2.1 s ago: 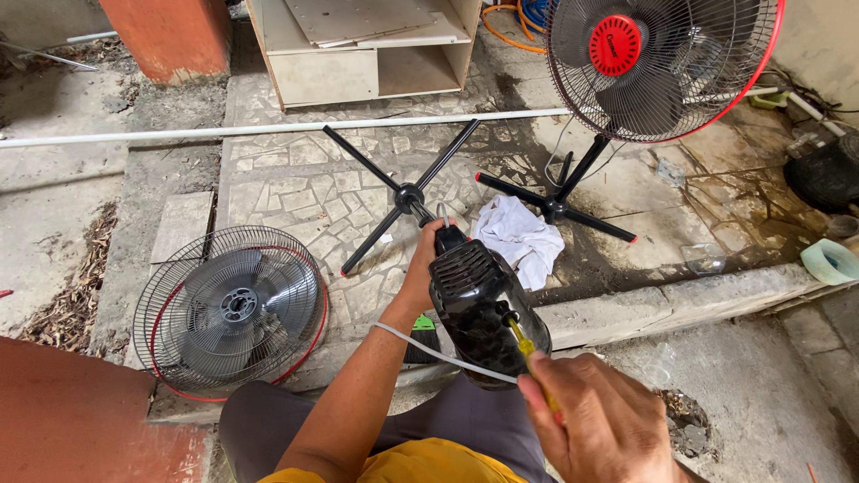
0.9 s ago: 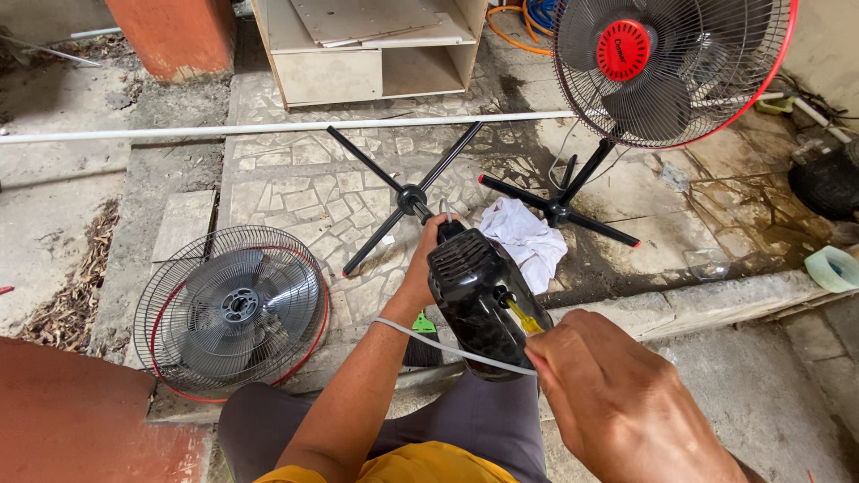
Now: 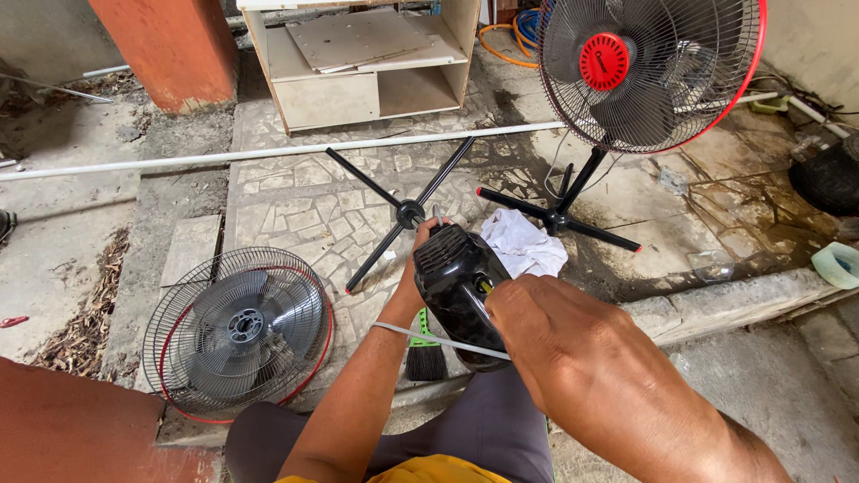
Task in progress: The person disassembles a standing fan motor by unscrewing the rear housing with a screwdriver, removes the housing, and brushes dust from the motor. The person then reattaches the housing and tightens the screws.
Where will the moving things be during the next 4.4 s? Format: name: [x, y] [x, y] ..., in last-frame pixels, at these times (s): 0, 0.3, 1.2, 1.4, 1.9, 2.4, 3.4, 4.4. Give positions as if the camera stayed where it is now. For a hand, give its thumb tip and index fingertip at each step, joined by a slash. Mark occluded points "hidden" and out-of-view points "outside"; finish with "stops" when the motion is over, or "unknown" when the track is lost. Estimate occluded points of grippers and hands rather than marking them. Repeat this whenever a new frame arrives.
black standing fan with motor housing, no blades or grille: [459, 288] [464, 289] [467, 281] [467, 283] [470, 275] [466, 266] [466, 257] [468, 258]
yellow screwdriver with red cap: [489, 290] [497, 288] [506, 292] [504, 292] [510, 280] hidden hidden [484, 227]
left hand: [465, 259]/[449, 223] [469, 263]/[448, 223] [474, 267]/[449, 218] [473, 266]/[448, 218] [473, 263]/[447, 214] [469, 249]/[468, 224] [470, 242]/[467, 212] [467, 241]/[468, 216]
right hand: [515, 332]/[509, 319] [494, 312]/[519, 295] [534, 352]/[493, 295] [530, 353]/[492, 287] [543, 336]/[495, 279] [513, 285]/[481, 230] [470, 236]/[481, 211] [482, 238]/[478, 198]

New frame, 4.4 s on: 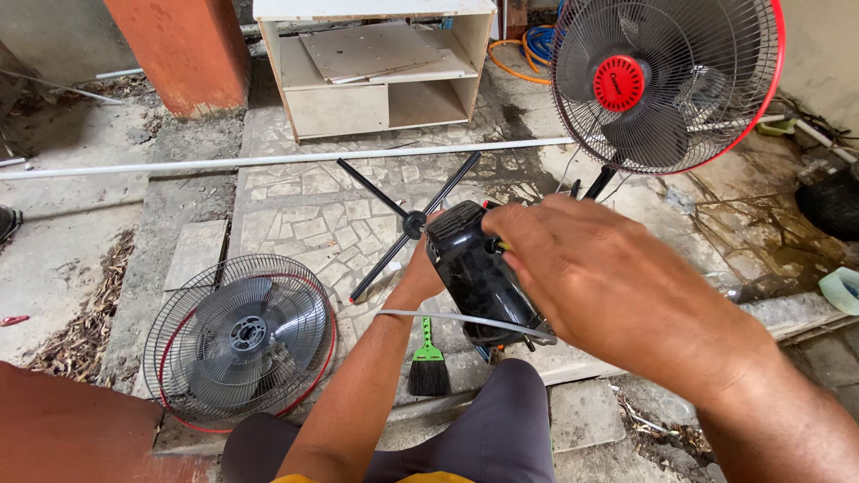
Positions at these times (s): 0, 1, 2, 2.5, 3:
yellow screwdriver with red cap: [503, 247] hidden [541, 233] [553, 213] [542, 258]
right hand: [500, 257]/[498, 218] [513, 247]/[529, 213] [516, 244]/[530, 215] [532, 214]/[532, 206] [533, 249]/[551, 228]

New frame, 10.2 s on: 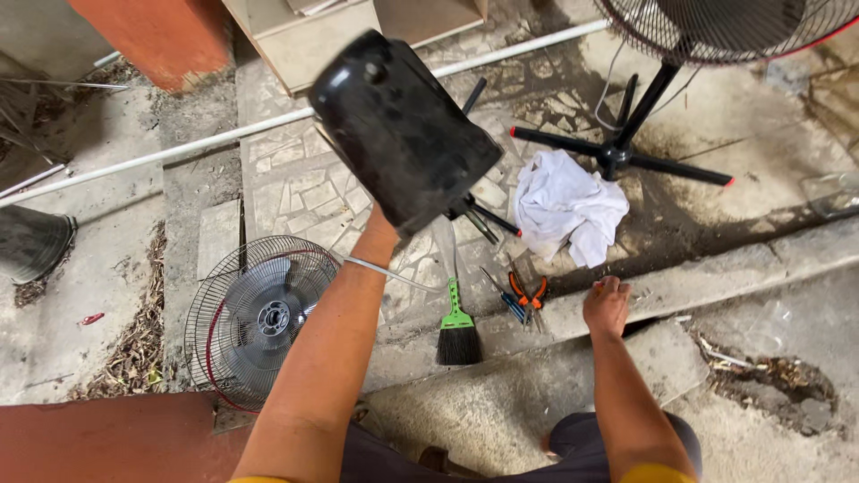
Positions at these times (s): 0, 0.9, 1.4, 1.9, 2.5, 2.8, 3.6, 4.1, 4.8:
black standing fan with motor housing, no blades or grille: [400, 134] [439, 395] [476, 443] [497, 442] [480, 380] [342, 203] [304, 131] [324, 76] [315, 142]
yellow screwdriver with red cap: hidden hidden hidden hidden hidden [535, 271] [505, 162] [464, 30] [503, 70]
left hand: [431, 172]/[425, 148] [478, 280]/[452, 219] [488, 340]/[460, 270] [501, 354]/[472, 292] [494, 298]/[457, 236] [460, 201]/[418, 148] [453, 176]/[408, 130] [434, 165]/[404, 124] [422, 271]/[422, 263]
right hand: [592, 282]/[602, 280] [456, 453]/[592, 371] outside/[608, 440] outside/[610, 459] [514, 459]/[620, 385] [448, 287]/[555, 179] [443, 143]/[445, 92] [421, 46]/[419, 14] [481, 73]/[476, 53]

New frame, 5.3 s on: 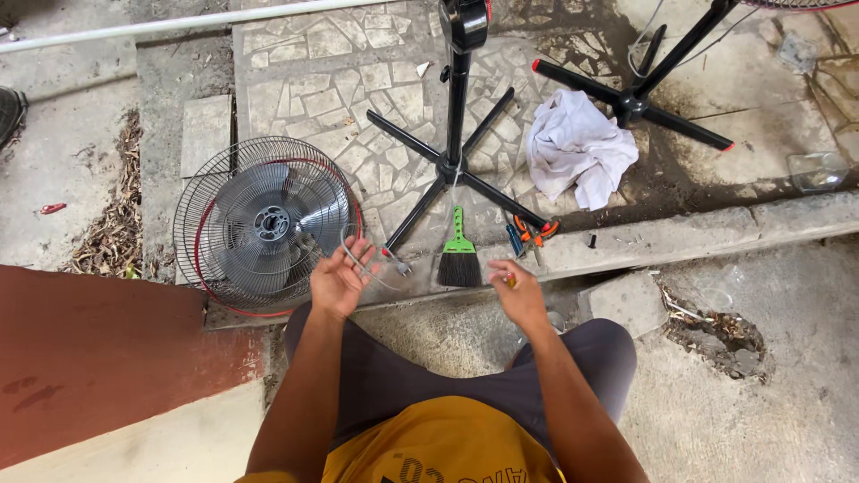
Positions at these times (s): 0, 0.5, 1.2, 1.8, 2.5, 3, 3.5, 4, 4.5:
black standing fan with motor housing, no blades or grille: [462, 34] [462, 34] [462, 34] [462, 34] outside outside [610, 38] [743, 205] [788, 287]
yellow screwdriver with red cap: [510, 280] [529, 310] [527, 349] [528, 333] [535, 200] [530, 222] [650, 226] [770, 249] [776, 269]
left hand: [349, 257]/[358, 241] [538, 157]/[538, 173] outside [476, 73]/[476, 59] outside outside [452, 52]/[521, 12] [470, 90]/[531, 40] [473, 101]/[546, 48]
right hand: [490, 275]/[490, 261] [508, 310]/[505, 291] [505, 344]/[500, 329] [506, 331]/[501, 318] [543, 211]/[541, 205] [539, 250]/[535, 209] [627, 243]/[606, 224] [695, 225]/[744, 189] [695, 249]/[729, 215]

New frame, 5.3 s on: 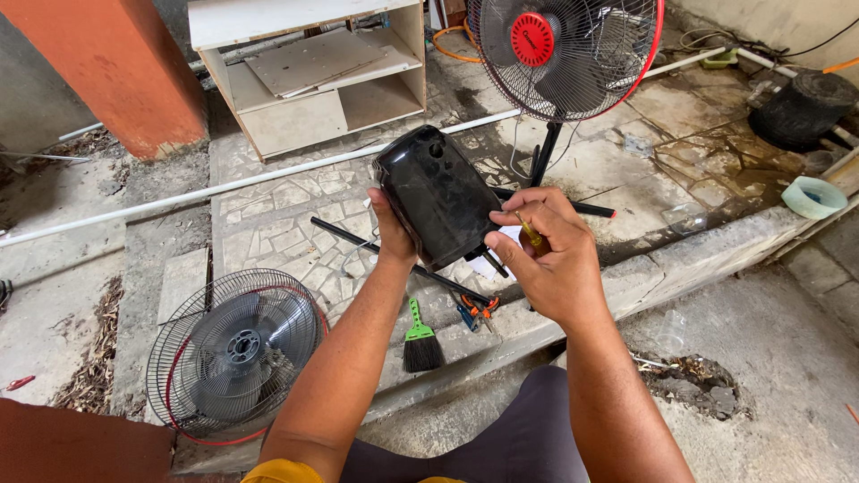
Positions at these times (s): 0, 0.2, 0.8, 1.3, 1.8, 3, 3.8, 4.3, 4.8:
black standing fan with motor housing, no blades or grille: [436, 196] [437, 196] [438, 194] [438, 182] [426, 179] [425, 189] stops
yellow screwdriver with red cap: [530, 235] [532, 245] [532, 242] [523, 228] [496, 224] [479, 235] [480, 235] [509, 235] [517, 213]
left hand: [371, 196]/[422, 169] [371, 195]/[422, 169] [397, 214]/[379, 147] [460, 243]/[381, 131] [456, 237]/[368, 133] [376, 160]/[382, 134] [371, 160]/[383, 134] [370, 160]/[383, 135] [369, 150]/[384, 132]
right hand: [490, 237]/[496, 218] [490, 245]/[495, 219] [491, 237]/[496, 218] [489, 218]/[501, 186] [471, 220]/[478, 184] [411, 257]/[497, 184] [411, 255]/[500, 179] [451, 238]/[507, 170] [463, 222]/[477, 179]

